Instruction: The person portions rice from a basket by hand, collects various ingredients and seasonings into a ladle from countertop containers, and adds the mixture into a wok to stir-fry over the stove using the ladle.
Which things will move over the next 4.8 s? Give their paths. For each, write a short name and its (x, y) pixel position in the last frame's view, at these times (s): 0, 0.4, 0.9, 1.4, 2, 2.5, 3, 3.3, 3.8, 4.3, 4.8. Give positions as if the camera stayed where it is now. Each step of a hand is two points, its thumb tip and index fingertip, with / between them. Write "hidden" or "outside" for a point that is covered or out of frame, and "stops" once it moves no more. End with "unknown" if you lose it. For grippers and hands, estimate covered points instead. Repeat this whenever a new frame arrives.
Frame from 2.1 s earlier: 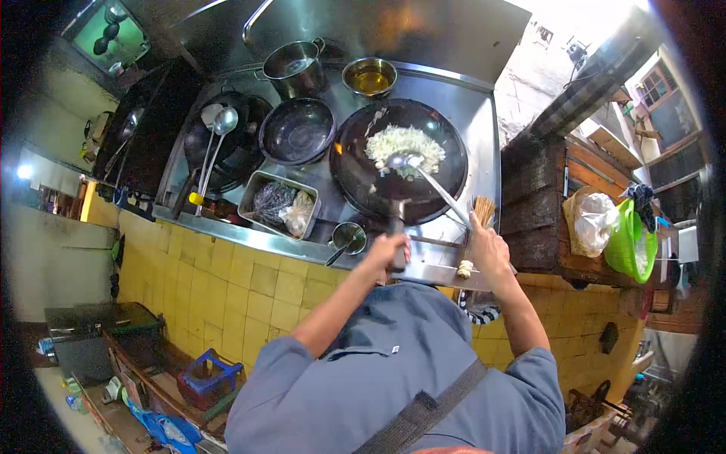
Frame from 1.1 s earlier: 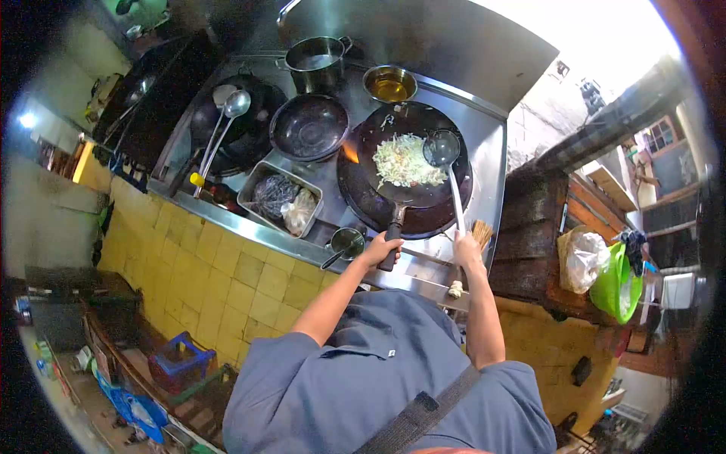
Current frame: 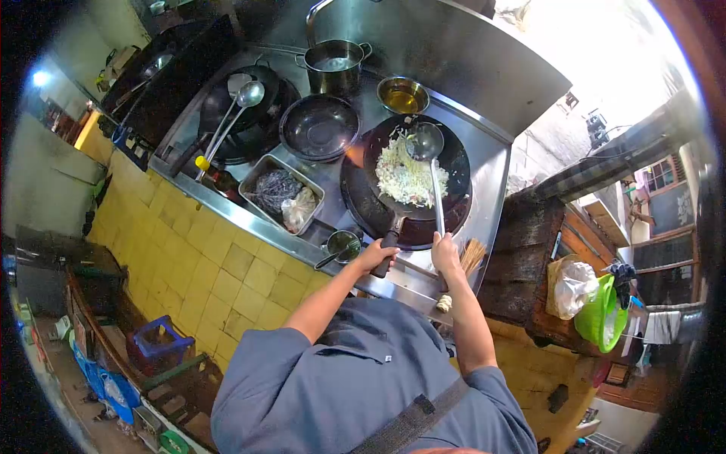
black wok with handle: (416, 167) (418, 166) (418, 185) (415, 193) (418, 168) (412, 180) (416, 192) (413, 195) (415, 170) stops
long metal ladle: (437, 191) (443, 218) (441, 235) (461, 208) (443, 203) (438, 224) (438, 227) (454, 209) (432, 199) (457, 206) (433, 190)
left hand: (399, 249)/(395, 249) (403, 249)/(397, 251) (413, 282)/(410, 288) (408, 288)/(404, 290) (397, 252)/(393, 249) (424, 258)/(423, 265) (416, 279)/(412, 288) (412, 284)/(407, 292) (397, 250)/(392, 252) stops
right hand: (437, 231)/(443, 240) (453, 257)/(461, 262) (477, 289)/(479, 273) (490, 271)/(494, 254) (444, 236)/(452, 242) (470, 273)/(482, 267) (474, 288)/(471, 268) (488, 272)/(489, 249) (439, 235)/(444, 242) (461, 244)/(468, 249) (437, 230)/(443, 236)

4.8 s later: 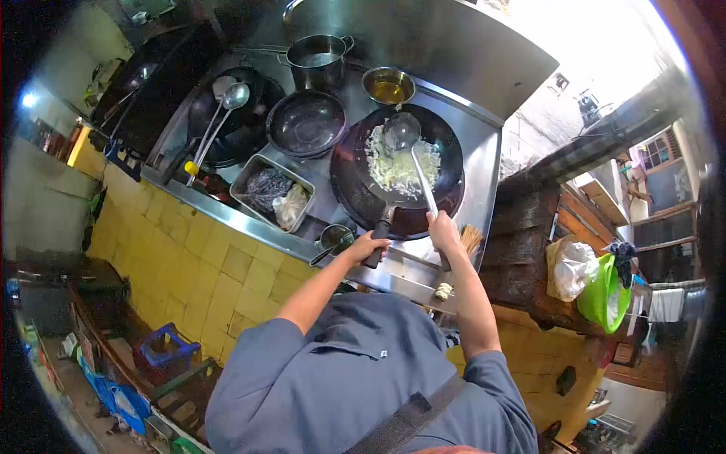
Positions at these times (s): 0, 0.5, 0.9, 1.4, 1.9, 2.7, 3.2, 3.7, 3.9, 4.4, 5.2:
black wok with handle: (406, 155) (404, 176) (404, 178) (403, 166) (403, 155) (404, 154) (407, 172) (415, 179) (415, 177) (412, 159) (403, 155)
long metal ladle: (423, 178) (428, 213) (430, 215) (457, 190) (439, 187) (437, 182) (433, 217) (432, 216) (443, 209) (422, 196) (435, 210)
left hand: (390, 242)/(387, 242) (427, 253)/(424, 261) (421, 277)/(417, 284) (392, 255)/(386, 254) (391, 242)/(384, 239) (390, 241)/(382, 237) (428, 252)/(425, 261) (419, 267)/(419, 277) (405, 265)/(403, 273) (393, 241)/(389, 242) (391, 243)/(387, 243)
right hand: (430, 218)/(437, 223) (475, 259)/(480, 247) (472, 269)/(468, 249) (477, 252)/(482, 233) (443, 220)/(452, 223) (443, 212)/(451, 219) (472, 263)/(481, 254) (474, 266)/(469, 250) (477, 257)/(473, 239) (428, 230)/(435, 230) (441, 250)/(450, 252)

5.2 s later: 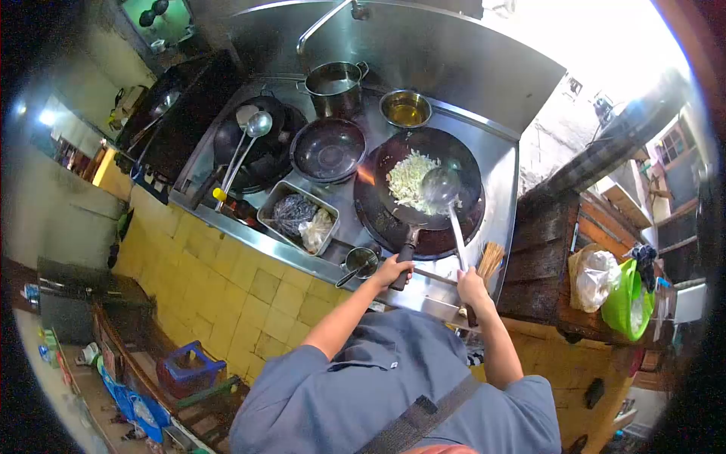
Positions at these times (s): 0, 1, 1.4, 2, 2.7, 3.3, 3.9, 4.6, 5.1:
black wok with handle: (422, 177) (428, 190) (427, 193) (428, 201) (426, 178) (424, 192) (425, 213) (426, 177) (420, 193)
long metal ladle: (456, 229) (446, 238) (449, 237) (474, 220) (451, 203) (444, 236) (468, 216) (455, 207) (451, 234)
left hand: (414, 264)/(410, 264) (418, 267)/(415, 275) (422, 272)/(418, 280) (424, 290)/(419, 296) (412, 264)/(408, 261) (427, 263)/(426, 268) (428, 302)/(424, 306) (413, 264)/(408, 259) (441, 272)/(439, 278)
right hand: (462, 268)/(472, 269) (491, 289)/(489, 273) (483, 282)/(478, 264) (498, 277)/(503, 256) (461, 237)/(467, 244) (487, 289)/(491, 271) (500, 273)/(502, 254) (460, 242)/(468, 244) (489, 279)/(494, 271)

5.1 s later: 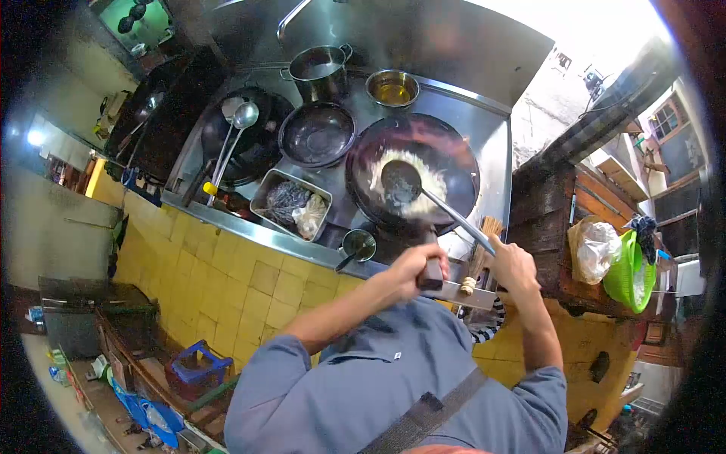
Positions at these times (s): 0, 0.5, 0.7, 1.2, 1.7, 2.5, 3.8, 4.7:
black wok with handle: (413, 169) (435, 179) (432, 174) (431, 184) (414, 155) stops
long metal ladle: (447, 210) (443, 211) (446, 207) (464, 194) (449, 182) (429, 192) (438, 195) (445, 214)
left hand: (440, 249)/(438, 255) (436, 270)/(434, 276) (426, 261)/(424, 265) (427, 284)/(425, 285) (410, 243)/(405, 238) (413, 239)/(411, 242) (408, 241)/(402, 240) (424, 249)/(421, 258)
right hand: (489, 254)/(494, 245) (490, 263)/(482, 241) (485, 263)/(479, 242) (499, 248)/(498, 225) (474, 235)/(476, 213) (457, 246)/(458, 225) (450, 238)/(450, 241) (475, 259)/(484, 264)

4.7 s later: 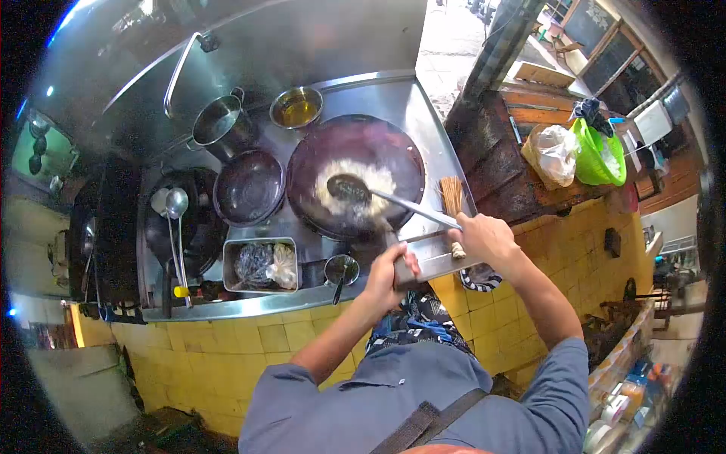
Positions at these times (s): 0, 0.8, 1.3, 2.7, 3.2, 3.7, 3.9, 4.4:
black wok with handle: (356, 174) (403, 194) (373, 162) (530, 314) hidden hidden hidden hidden
long metal ladle: (405, 204) (415, 191) (401, 187) (554, 330) (573, 387) (561, 428) (554, 440) outside
left hand: (403, 247)/(405, 256) (410, 282)/(410, 293) (384, 241)/(381, 244) (531, 363)/(530, 363) (548, 394)/(548, 391) (551, 423)/(553, 418) (549, 434)/(551, 429) outside/(540, 453)
right hand: (454, 230)/(465, 228) (472, 229)/(464, 211) (441, 221)/(431, 205) (530, 372)/(540, 358) (509, 441)/(517, 443) outside stops

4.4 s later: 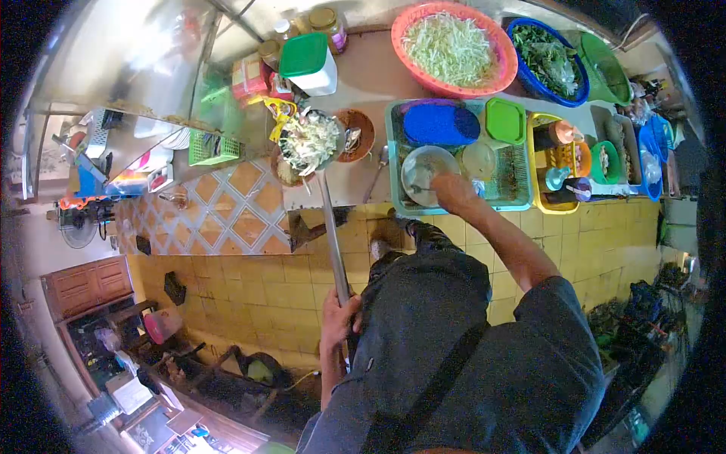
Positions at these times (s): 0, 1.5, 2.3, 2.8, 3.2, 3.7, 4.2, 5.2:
long metal ladle: (330, 221) (361, 220) (360, 219) (362, 222) (359, 219) (363, 219) (364, 216) (399, 191)
small metal spoon: (423, 188) (440, 196) (430, 186) (430, 189) (429, 191) (436, 186) stops
left hand: (359, 296)/(351, 295) (371, 294)/(366, 282) (367, 298)/(363, 285) (366, 297)/(365, 284) (365, 295)/(362, 281) (365, 295)/(364, 280) (364, 295)/(363, 280) (377, 281)/(376, 262)
right hand: (444, 190)/(442, 187) (452, 197)/(447, 195) (451, 186)/(446, 184) (442, 169)/(444, 171) (445, 191)/(444, 191) (459, 185)/(455, 182) (454, 159)/(455, 158) (579, 181)/(596, 196)

